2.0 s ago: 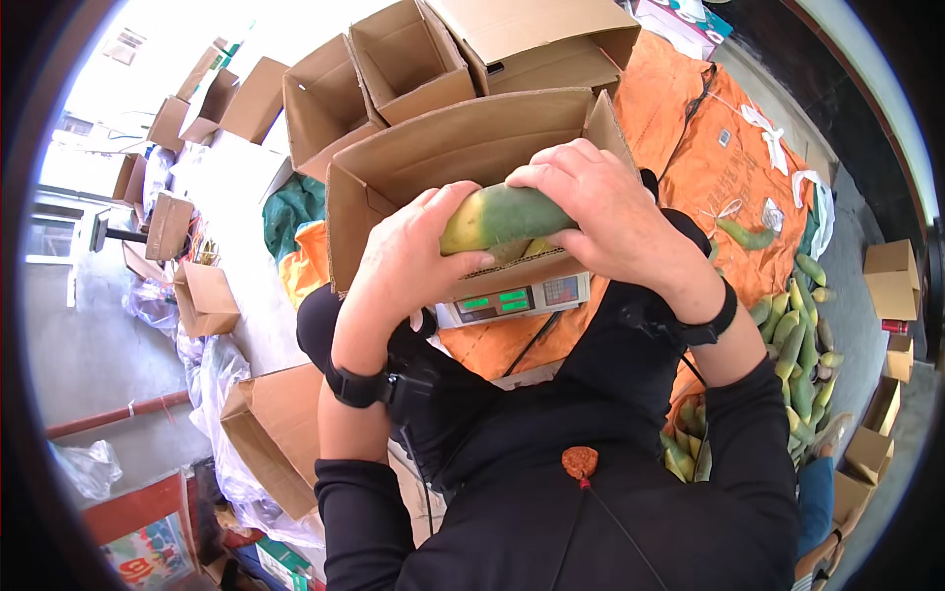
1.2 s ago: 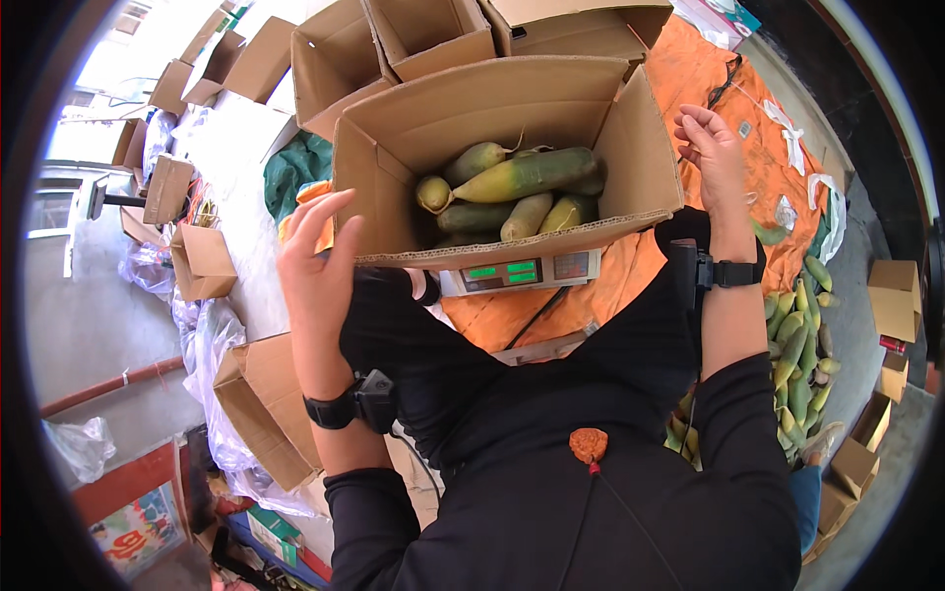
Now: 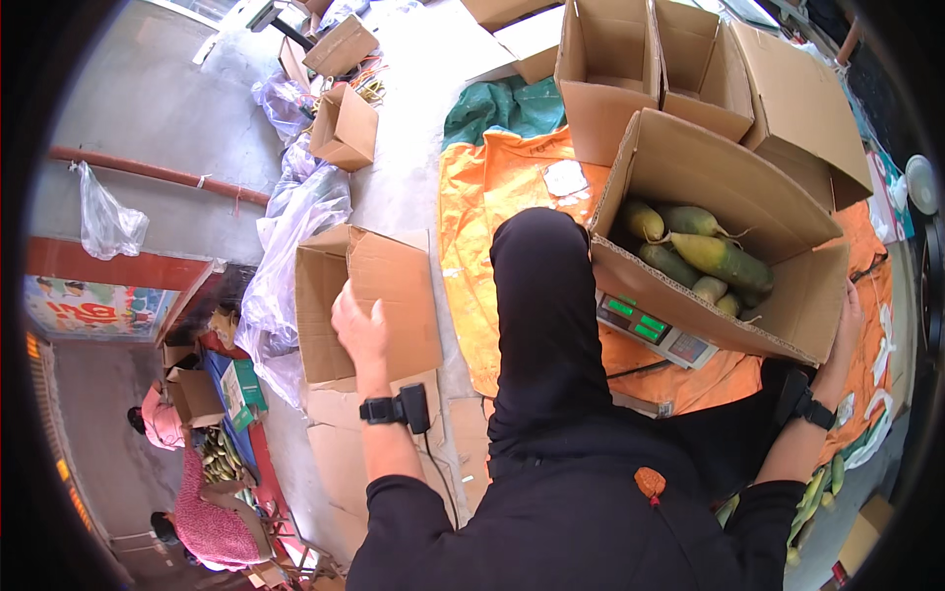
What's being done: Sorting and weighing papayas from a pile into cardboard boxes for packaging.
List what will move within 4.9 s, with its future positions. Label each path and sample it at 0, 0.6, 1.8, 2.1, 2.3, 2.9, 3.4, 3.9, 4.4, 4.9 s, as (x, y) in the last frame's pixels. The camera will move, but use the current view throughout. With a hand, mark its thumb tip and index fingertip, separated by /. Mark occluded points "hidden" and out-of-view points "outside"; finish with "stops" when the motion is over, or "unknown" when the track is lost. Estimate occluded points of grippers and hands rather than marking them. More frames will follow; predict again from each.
cardboard box full of papayas: (716, 239) (716, 239) (716, 239) (716, 239) (716, 239) (716, 239) (722, 237) (660, 189) (441, 166) (359, 369)
open brown cardboard box: (366, 307) (373, 304) outside (741, 7) (750, 35) (742, 30) stops
left hand: (377, 303)/(347, 280) (382, 361)/(369, 355) outside outside outside (631, 138)/(614, 97) (616, 197)/(585, 198) (538, 147)/(521, 148) (339, 225)/(336, 235) (298, 412)/(292, 416)
right hand: (841, 284)/(835, 275) (839, 282)/(833, 276) (830, 281)/(822, 275) (827, 280)/(820, 272) (823, 284)/(818, 276) (834, 284)/(825, 277) (822, 308)/(827, 329) (806, 238)/(813, 264) (558, 121)/(588, 127) (415, 333)/(428, 336)

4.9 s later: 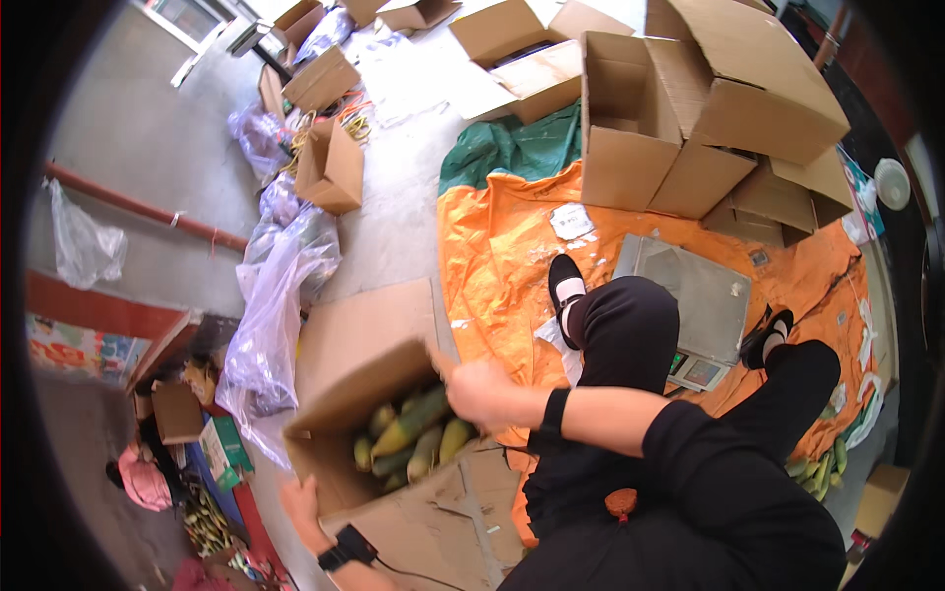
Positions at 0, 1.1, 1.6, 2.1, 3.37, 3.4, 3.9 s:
cardboard box full of papayas: (384, 431) (489, 447) hidden hidden hidden hidden hidden
open brown cardboard box: (753, 81) (753, 81) (753, 81) (752, 85) (768, 256) (764, 258) (752, 278)
left hand: (311, 480)/(304, 484) (426, 314)/(430, 305) (641, 74)/(639, 84) (712, 54)/(708, 60) (712, 321)/(712, 312) (707, 325)/(707, 316) (655, 311)/(661, 304)
right hand: (454, 392)/(466, 393) (744, 268)/(746, 280) (732, 307)/(731, 302) (729, 318)/(727, 310) (840, 290)/(838, 282) (838, 289)/(836, 280) (819, 287)/(811, 278)

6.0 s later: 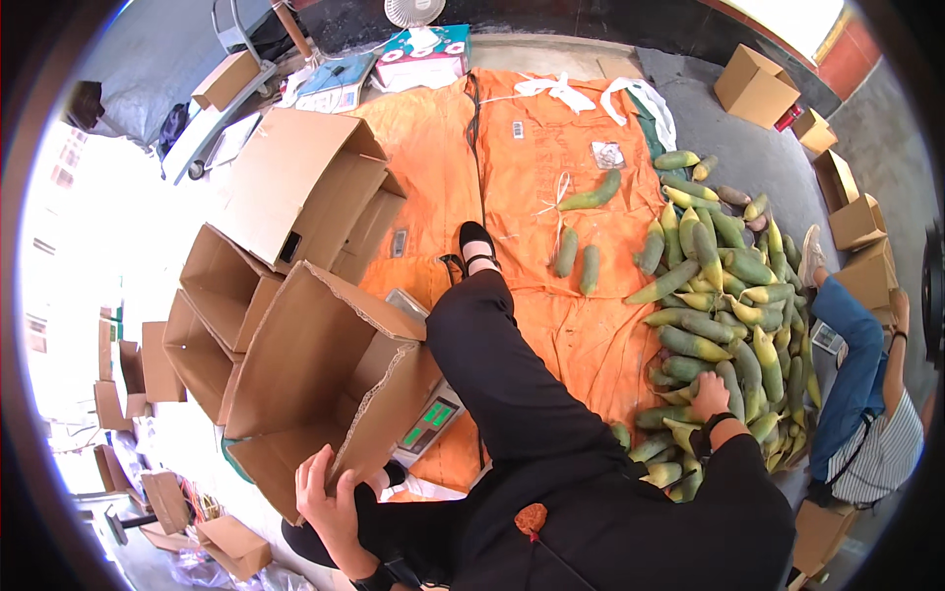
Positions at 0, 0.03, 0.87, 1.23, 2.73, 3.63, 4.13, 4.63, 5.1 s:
green and yellow papaya: hidden hidden (354, 294) (310, 416) hidden hidden (369, 423) stops
thick green and yellow papaya: hidden hidden hidden hidden hidden (688, 371) (632, 219) (322, 354) (326, 395)
left hand: (346, 476)/(326, 453) (346, 477)/(326, 454) (306, 465)/(256, 429) (325, 469)/(288, 427) (293, 471)/(286, 451) (311, 478)/(305, 460) (303, 475)/(292, 455) (321, 456)/(255, 411) (322, 451)/(292, 417)
right hand: (694, 398)/(699, 383) (693, 393)/(701, 376) (389, 282)/(375, 220) (318, 369)/(298, 332) (693, 376)/(698, 365) (674, 391)/(688, 367) (642, 227)/(654, 189) (314, 330)/(306, 300) (447, 254)/(433, 244)

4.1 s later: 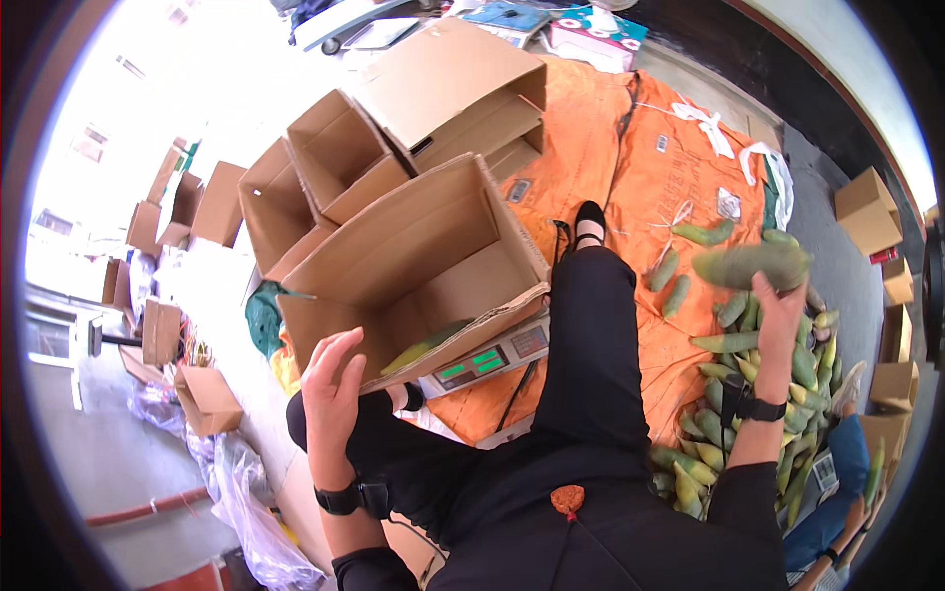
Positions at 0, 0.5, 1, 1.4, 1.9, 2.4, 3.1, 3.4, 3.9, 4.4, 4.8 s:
thick green and yellow papaya: (750, 267) (458, 246) (412, 293) (445, 283) hidden hidden (438, 308) stops
long curved green papaya: hidden hidden hidden hidden hidden hidden hidden hidden hidden (706, 270) (547, 148)
left hand: (358, 360)/(357, 334) (402, 347)/(356, 271) (389, 344)/(371, 299) (417, 309)/(420, 277) (377, 312)/(388, 275) (389, 344)/(394, 327) (394, 337)/(395, 331) (397, 336)/(395, 332) (397, 339)/(401, 326) (397, 337)/(401, 323) (378, 318)/(341, 272)
right hand: (763, 277)/(781, 251) (509, 212)/(495, 184) (620, 214)/(608, 200) (668, 325)/(667, 321) (633, 433)/(638, 427) (614, 468)/(627, 452) (655, 437)/(658, 427) (646, 442)/(645, 436) (669, 428)/(670, 419) (715, 270)/(735, 245) (596, 122)/(624, 73)

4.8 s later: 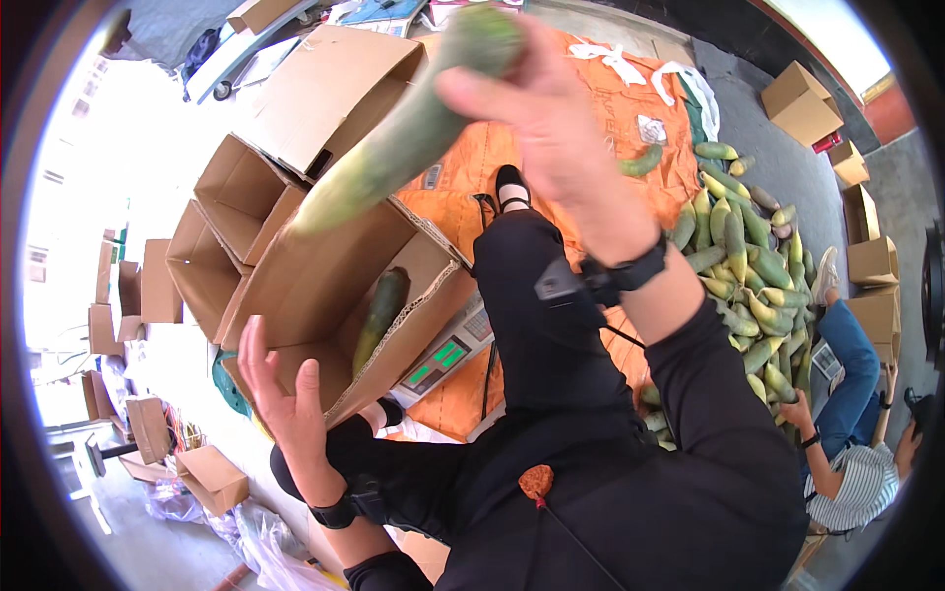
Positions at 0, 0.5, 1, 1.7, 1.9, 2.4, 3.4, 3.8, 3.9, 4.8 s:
long curved green papaya: (409, 130) (328, 283) (361, 314) hidden hidden hidden hidden hidden hidden (382, 342)
left hand: (311, 352)/(264, 319) (308, 368)/(284, 324) (326, 347)/(321, 328) (297, 329)/(299, 303) (294, 326)/(295, 298) (333, 362)/(325, 332) (316, 364)/(312, 346) (318, 377)/(319, 363) (324, 376)/(326, 362) (345, 371)/(347, 350)
right hand: (448, 84)/(477, 24) (329, 192)/(340, 148) (495, 70)/(489, 75) (610, 138)/(607, 138) (616, 158)/(617, 158) (659, 195)/(658, 197) (629, 371)/(630, 373) (586, 422)/(581, 417) (588, 419)/(585, 414) (621, 411)/(622, 403)

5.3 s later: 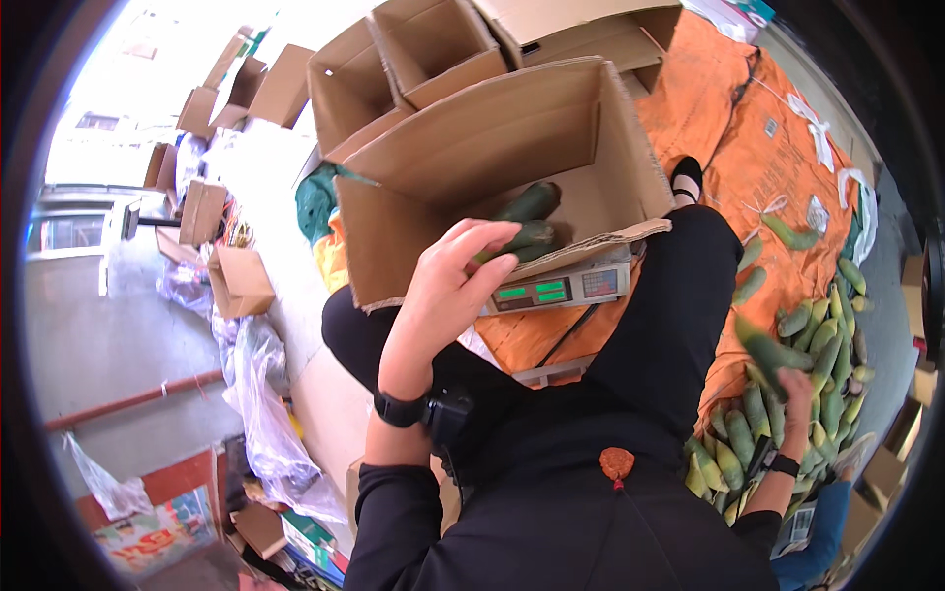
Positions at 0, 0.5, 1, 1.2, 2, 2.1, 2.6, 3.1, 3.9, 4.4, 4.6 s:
green papaya with yellow tip: (771, 355) (685, 155) (515, 182) (487, 193) (481, 217) (481, 217) (481, 217) (481, 217) hidden hidden hidden
light green papaya: hidden hidden hidden hidden (654, 380) (654, 380) (696, 356) (744, 325) (547, 184) (534, 214) (547, 225)
left hand: (501, 259)/(510, 229) (526, 195)/(510, 86) (462, 233)/(461, 172) (451, 223)/(439, 187) (454, 251)/(463, 225) (452, 253)/(460, 231) (479, 257)/(487, 242) (494, 259)/(496, 234) (508, 263)/(481, 178) (497, 253)/(498, 197) (501, 257)/(523, 202)
right hand: (784, 376)/(784, 373) (772, 198)/(750, 174) (714, 146)/(695, 139) (748, 216)/(740, 213) (669, 404)/(673, 402) (660, 391)/(670, 384) (655, 365)/(661, 360) (735, 322)/(755, 307) (560, 199)/(565, 122) (759, 186)/(751, 172) (725, 252)/(722, 247)

